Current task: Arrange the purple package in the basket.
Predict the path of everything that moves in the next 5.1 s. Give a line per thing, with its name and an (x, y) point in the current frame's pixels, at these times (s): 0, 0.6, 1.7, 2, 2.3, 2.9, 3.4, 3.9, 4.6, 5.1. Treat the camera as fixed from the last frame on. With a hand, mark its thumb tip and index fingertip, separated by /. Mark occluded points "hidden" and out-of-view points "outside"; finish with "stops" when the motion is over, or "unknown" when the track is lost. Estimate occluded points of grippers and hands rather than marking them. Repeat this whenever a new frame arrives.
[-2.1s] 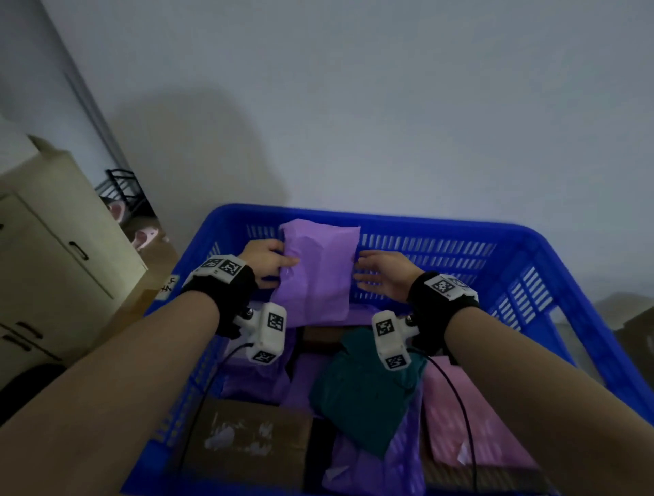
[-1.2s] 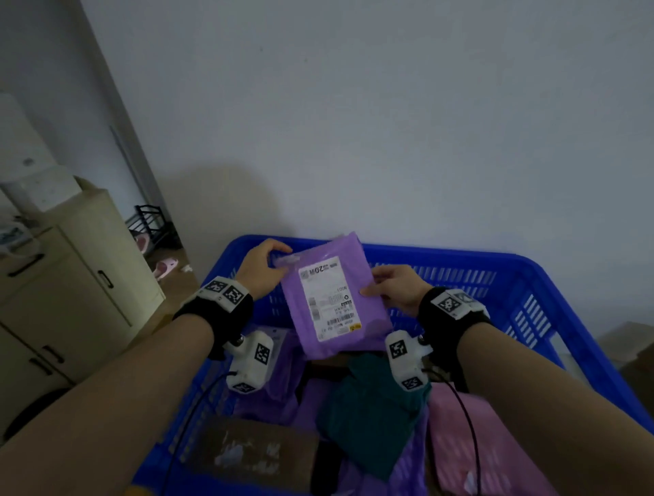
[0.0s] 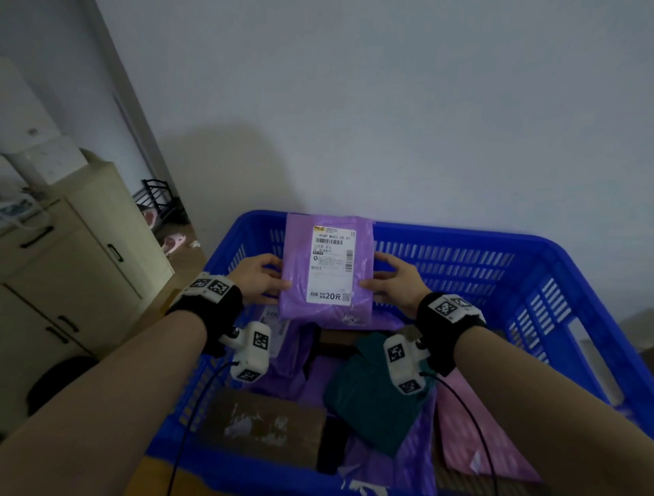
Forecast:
purple mailer with yellow-marked label: (327, 269) (289, 321) (275, 335) stops
purple mailer with barcode label: (383, 320) (383, 320) (383, 320) (368, 297) (369, 296) (395, 265) (385, 237) (337, 276) (337, 264) (342, 253)
left hand: (291, 285)/(289, 272) (247, 319)/(244, 305) (335, 303)/(334, 297) (332, 309)/(332, 312) (329, 308)/(326, 314) (332, 266)/(340, 260) (333, 226)/(335, 226) (335, 230)/(331, 222) (341, 215)/(341, 211) (305, 203)/(295, 189)
right hand: (361, 286)/(367, 258) (316, 335)/(317, 311) (398, 302)/(396, 294) (392, 308)/(392, 317) (388, 304)/(388, 313) (428, 272)/(431, 272) (435, 212)/(429, 212) (369, 263)/(367, 243) (363, 257)/(362, 240) (370, 257)/(373, 243)

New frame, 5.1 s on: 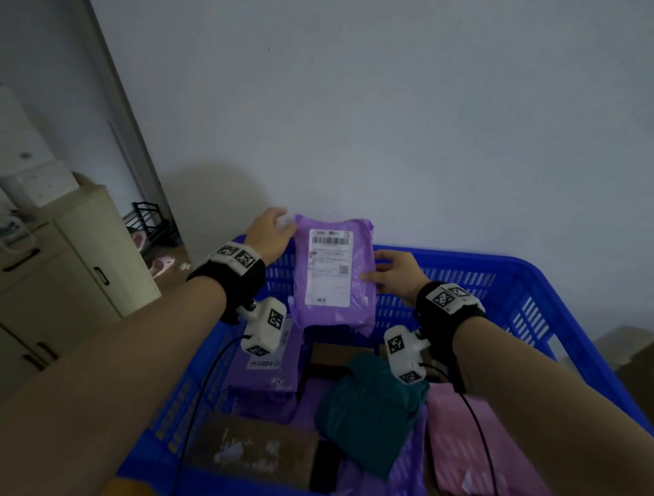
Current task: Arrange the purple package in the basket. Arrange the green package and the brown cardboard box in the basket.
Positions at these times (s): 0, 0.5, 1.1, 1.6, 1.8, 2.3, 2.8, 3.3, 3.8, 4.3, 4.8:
purple mailer with barcode label: (333, 273) (295, 298) (273, 336) (278, 326) stops
small flat cardboard box with white label: (337, 357) (337, 357) (337, 357) (337, 357) (337, 357) (346, 349) (345, 341) (353, 316) (352, 321) (346, 315) (345, 316)
left hand: (297, 226)/(288, 213) (261, 301)/(259, 287) (263, 337)/(269, 325) (343, 330)/(338, 334) (344, 344)/(342, 342) (320, 351)/(322, 351) (315, 345)/(320, 339) (323, 316)/(322, 316) (323, 330)/(322, 321) (321, 324)/(326, 328) (324, 326)/(322, 339)
right hand: (360, 277)/(362, 264) (320, 304)/(323, 290) (288, 343)/(285, 339) (379, 332)/(379, 336) (376, 338)/(382, 345) (373, 348)/(374, 353) (376, 348)/(373, 352) (387, 321)/(384, 321) (378, 330)/(375, 331) (363, 336)/(364, 339) (362, 340)/(363, 341)

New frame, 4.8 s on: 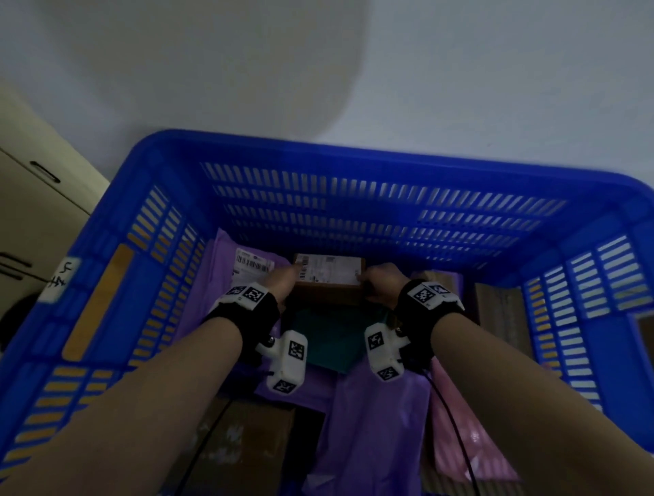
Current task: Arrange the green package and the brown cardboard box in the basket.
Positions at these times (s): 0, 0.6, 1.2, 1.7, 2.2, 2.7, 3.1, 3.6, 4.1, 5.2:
green mailer package: (332, 334) (332, 334) (327, 336) (343, 314) (338, 260) (318, 170) (303, 165) (269, 276) (239, 293) (242, 288)
small flat cardboard box with white label: (328, 275) (324, 280) (332, 299) stops
left hand: (305, 262)/(305, 274) (302, 273)/(301, 274) (304, 351)/(319, 328) (311, 315)/(311, 303) (295, 251)/(287, 252) (263, 190)/(263, 184) (251, 201)/(251, 194) (209, 291)/(199, 265) (218, 314)/(210, 285) (254, 318)/(243, 273)
right hand: (356, 278)/(358, 275) (355, 285)/(356, 279) (347, 355)/(337, 342) (355, 284)/(354, 282) (366, 235)/(380, 194) (375, 209)/(381, 198) (352, 222)/(372, 203) (322, 276)/(326, 256) (253, 308)/(273, 292) (275, 299)/(280, 293)

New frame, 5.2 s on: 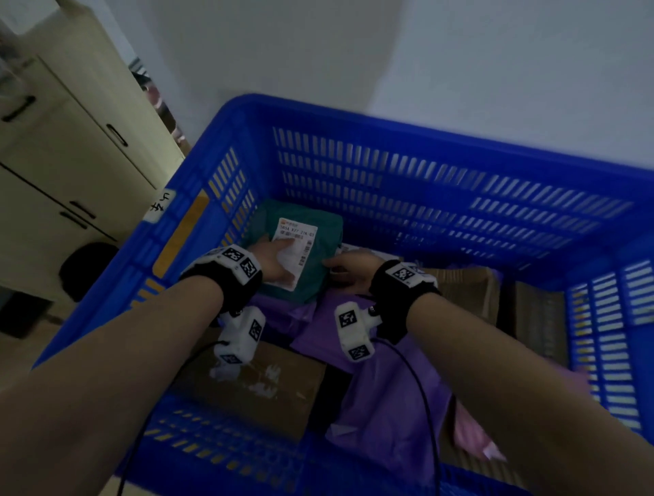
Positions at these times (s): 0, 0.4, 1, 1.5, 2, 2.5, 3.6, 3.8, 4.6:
dented brown cardboard box: (468, 294) (469, 297) (471, 300) (468, 290) (485, 260) (495, 170) (479, 219) (474, 256) (458, 271)
left hand: (297, 280)/(290, 239) (307, 273)/(302, 240) (427, 285)/(423, 270) (426, 276)/(418, 278) (424, 239)/(435, 237) (412, 139)/(415, 131) (433, 211)/(431, 169) (432, 241)/(430, 221) (427, 273)/(413, 262)
right hand: (320, 264)/(323, 262) (378, 267)/(379, 267) (492, 284)/(491, 291) (485, 304)/(483, 295) (514, 300)/(502, 254) (545, 237)/(540, 155) (512, 209)/(505, 228) (509, 256)/(512, 251) (481, 279)/(477, 277)

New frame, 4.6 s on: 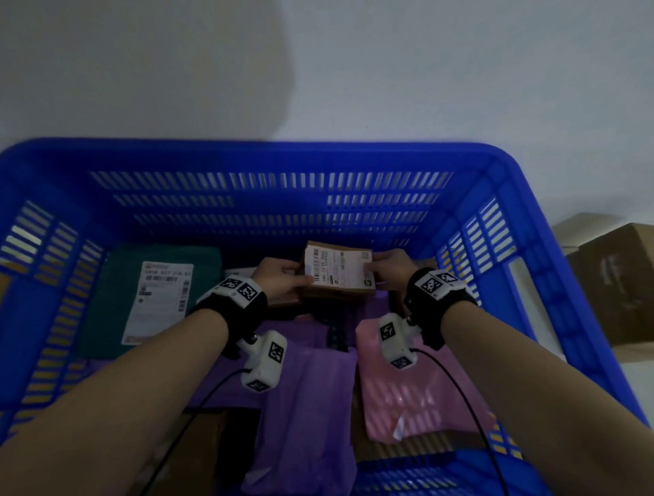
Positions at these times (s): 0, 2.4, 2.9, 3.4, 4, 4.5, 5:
dented brown cardboard box: (338, 269) (305, 286) stops
taped brown cardboard box: hidden (411, 287) (406, 293) (405, 295) (414, 264) (382, 226) (317, 178)
left hand: (313, 279)/(301, 269) (405, 270)/(399, 256) (389, 290)/(389, 280) (397, 281)/(399, 293) (393, 251)/(409, 241) (363, 225)/(354, 180) (348, 230)/(281, 143)
right hand: (365, 268)/(364, 265) (420, 285)/(418, 292) unknown

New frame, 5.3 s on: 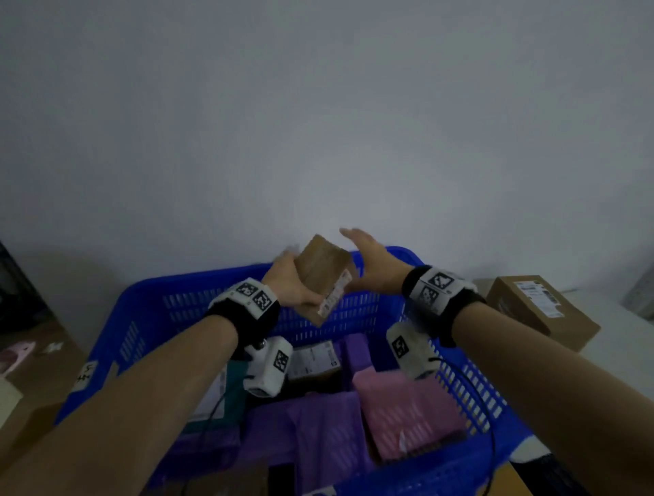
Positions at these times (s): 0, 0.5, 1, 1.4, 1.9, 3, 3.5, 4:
taped brown cardboard box: (325, 278) (338, 287) (369, 302) (383, 331) (386, 355) (380, 365) (381, 362) (387, 362)
left hand: (329, 302)/(304, 268) (324, 298)/(301, 242) (353, 313)/(345, 298) (369, 336)/(365, 321) (372, 355)/(370, 344) (349, 362)/(355, 358) (344, 326)/(351, 338) (340, 318)/(348, 334)
right hand: (341, 289)/(341, 231) (352, 305)/(352, 261) (380, 305)/(376, 297) (389, 325)/(392, 308) (391, 341)/(390, 333) (371, 349)/(365, 331) (365, 330)/(365, 337) (363, 332)/(362, 327)

